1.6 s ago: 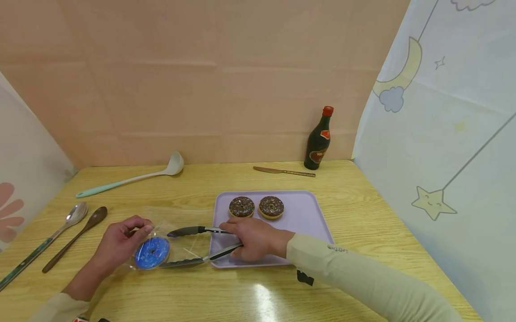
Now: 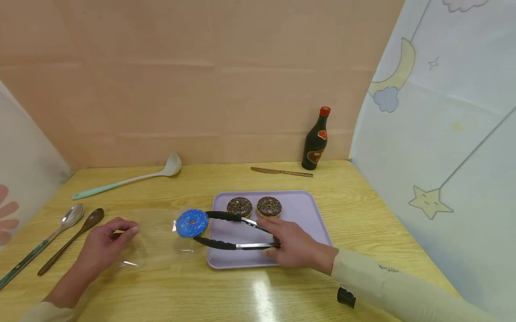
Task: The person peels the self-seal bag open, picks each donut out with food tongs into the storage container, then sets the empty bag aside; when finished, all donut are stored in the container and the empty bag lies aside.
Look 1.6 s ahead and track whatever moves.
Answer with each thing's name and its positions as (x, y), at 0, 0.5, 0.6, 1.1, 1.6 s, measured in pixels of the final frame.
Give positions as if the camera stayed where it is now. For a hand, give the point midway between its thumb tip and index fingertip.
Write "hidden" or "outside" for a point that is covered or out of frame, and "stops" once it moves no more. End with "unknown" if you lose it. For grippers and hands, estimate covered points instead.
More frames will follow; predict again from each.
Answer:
black-tipped metal food tongs: (241, 233) (290, 232) (300, 232) (332, 225) (335, 226)
blue frosted donut: (193, 224) (246, 212) (256, 211) (292, 198) (297, 204)
right hand: (262, 238) (312, 243) (322, 243) (355, 238) (359, 241)

